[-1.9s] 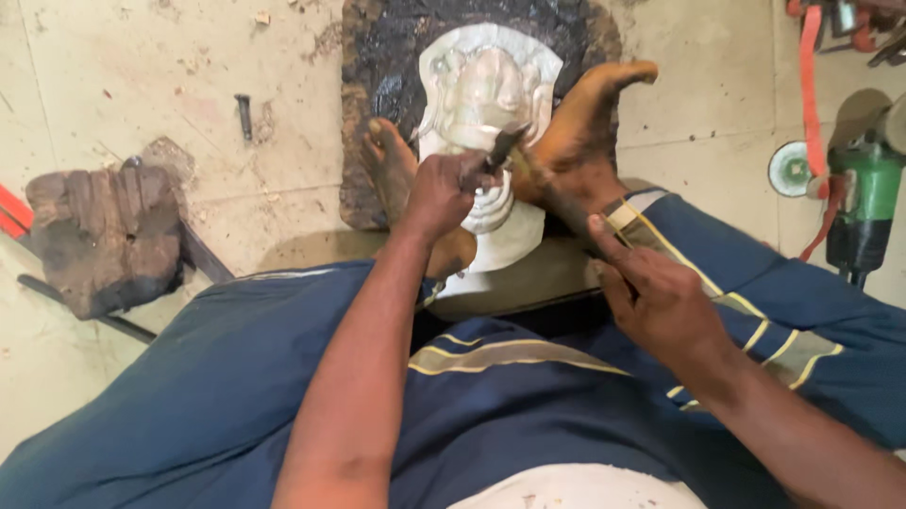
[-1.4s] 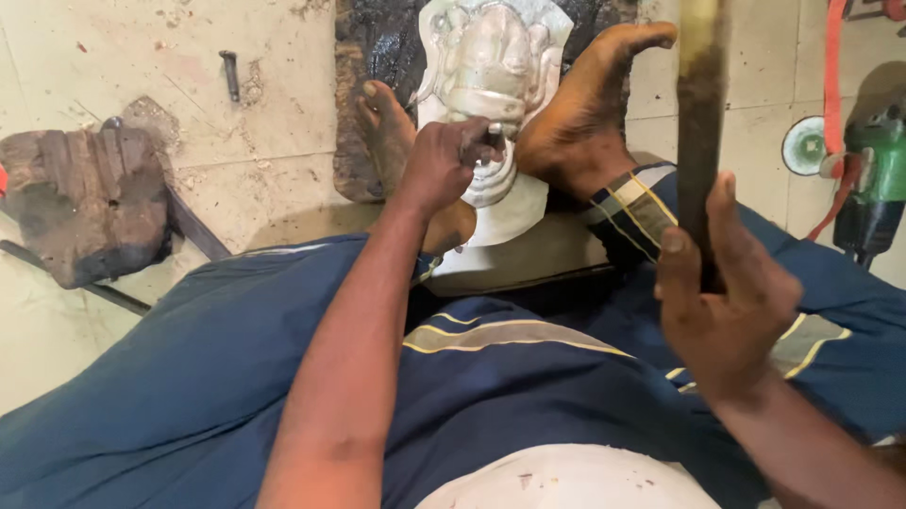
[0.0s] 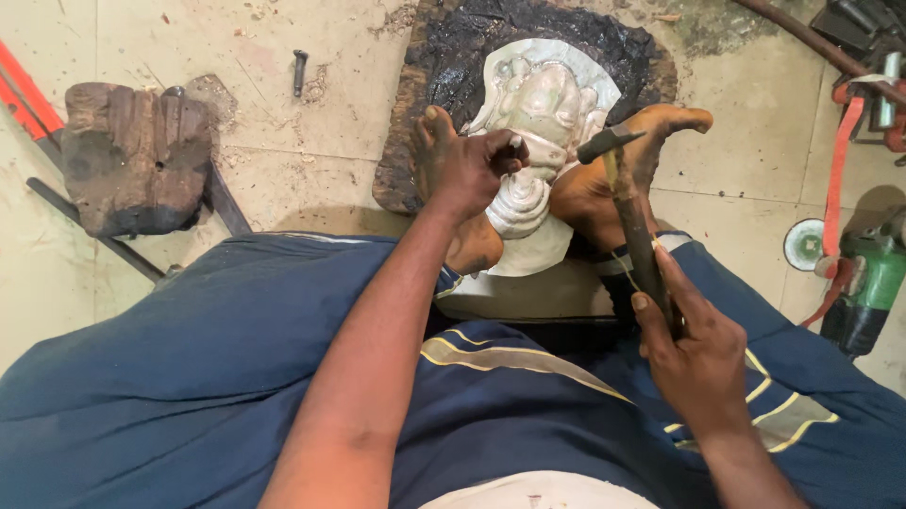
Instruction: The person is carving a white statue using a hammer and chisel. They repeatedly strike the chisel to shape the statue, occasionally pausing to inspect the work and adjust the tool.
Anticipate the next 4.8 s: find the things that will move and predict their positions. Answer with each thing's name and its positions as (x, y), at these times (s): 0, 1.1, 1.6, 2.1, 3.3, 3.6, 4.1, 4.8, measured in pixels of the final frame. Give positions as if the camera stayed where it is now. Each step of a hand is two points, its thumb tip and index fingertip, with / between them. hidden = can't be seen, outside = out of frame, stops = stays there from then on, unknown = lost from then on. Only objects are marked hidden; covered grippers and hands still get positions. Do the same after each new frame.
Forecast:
wooden-handled hammer: (631, 219) (591, 203) (722, 158) (607, 210) (642, 237) (610, 238) (538, 143) (514, 66)
small metal chisel: (514, 147) (524, 155) (529, 149) (524, 167) (476, 123) (466, 136) (471, 140) (479, 127)
left hand: (523, 159)/(520, 155) (523, 160)/(525, 154) (517, 168)/(526, 162) (528, 173)/(531, 153) (498, 129)/(489, 129) (481, 128)/(478, 130) (480, 144)/(484, 140) (494, 130)/(488, 136)
right hand: (639, 301)/(659, 249) (625, 269)/(628, 229) (673, 265)/(707, 217) (633, 272)/(645, 220) (636, 306)/(662, 262) (621, 311)/(640, 264) (599, 221)/(591, 153) (583, 100)/(564, 53)

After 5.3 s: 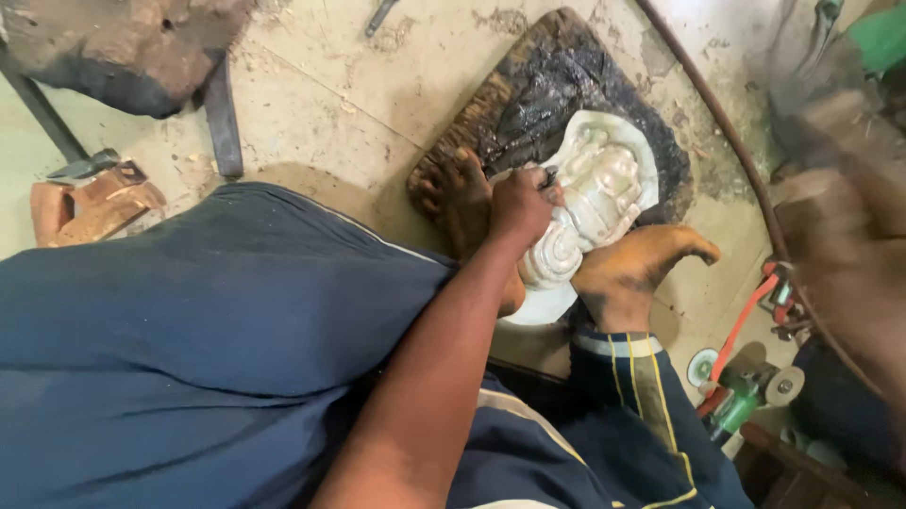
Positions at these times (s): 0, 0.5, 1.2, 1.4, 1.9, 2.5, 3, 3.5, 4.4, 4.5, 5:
wooden-handled hammer: (807, 99) (823, 115) (853, 145) (625, 217) (770, 156) (637, 238) (686, 239) (622, 257) (701, 252) (611, 280) (709, 264)
small metal chisel: (546, 177) (548, 178) (542, 176) (540, 180) (545, 181) (537, 188) (529, 189) (533, 194) (535, 206) (535, 209) (541, 210)
left hand: (555, 185)/(540, 184) (555, 185)/(540, 181) (549, 195)/(541, 190) (554, 193)/(550, 185) (556, 197)/(541, 182) (556, 195)/(546, 179) (548, 190)/(525, 183) (533, 201)/(542, 199) (548, 214)/(541, 208) (550, 211)/(542, 205) (554, 217)/(543, 213)
right hand: (813, 185)/(803, 178) (845, 210)/(857, 168) (791, 239)/(826, 182) (706, 281)/(707, 236) (763, 280)/(796, 225) (679, 321)/(691, 275) (684, 339)/(723, 281) (655, 336)/(656, 284) (673, 356)/(701, 325) (649, 361)/(666, 319) (686, 363)/(712, 338)

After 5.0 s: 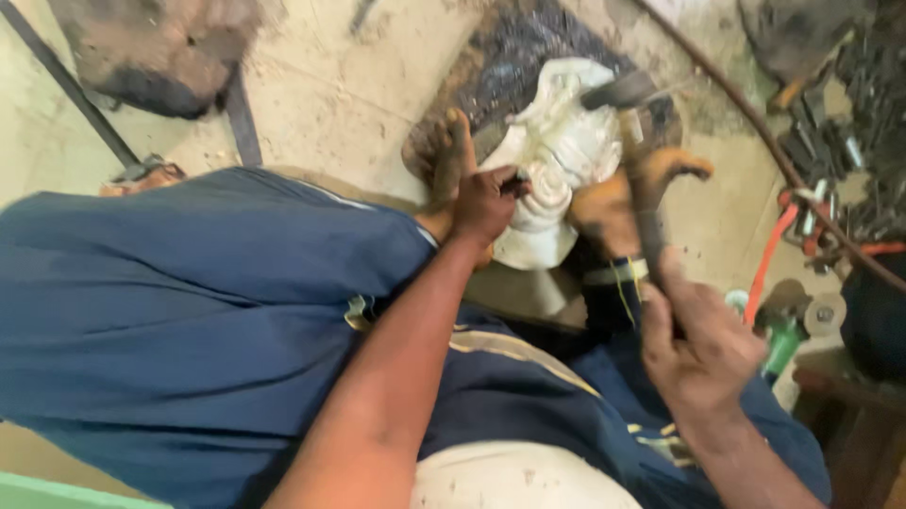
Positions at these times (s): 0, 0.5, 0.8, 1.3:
wooden-handled hammer: (641, 191) (578, 244) (597, 250) (619, 249)
small metal chisel: (514, 184) (513, 193) (512, 192) (514, 203)
right hand: (638, 284)/(653, 255) (622, 305)/(635, 281) (619, 313)/(636, 290) (619, 323)/(635, 299)

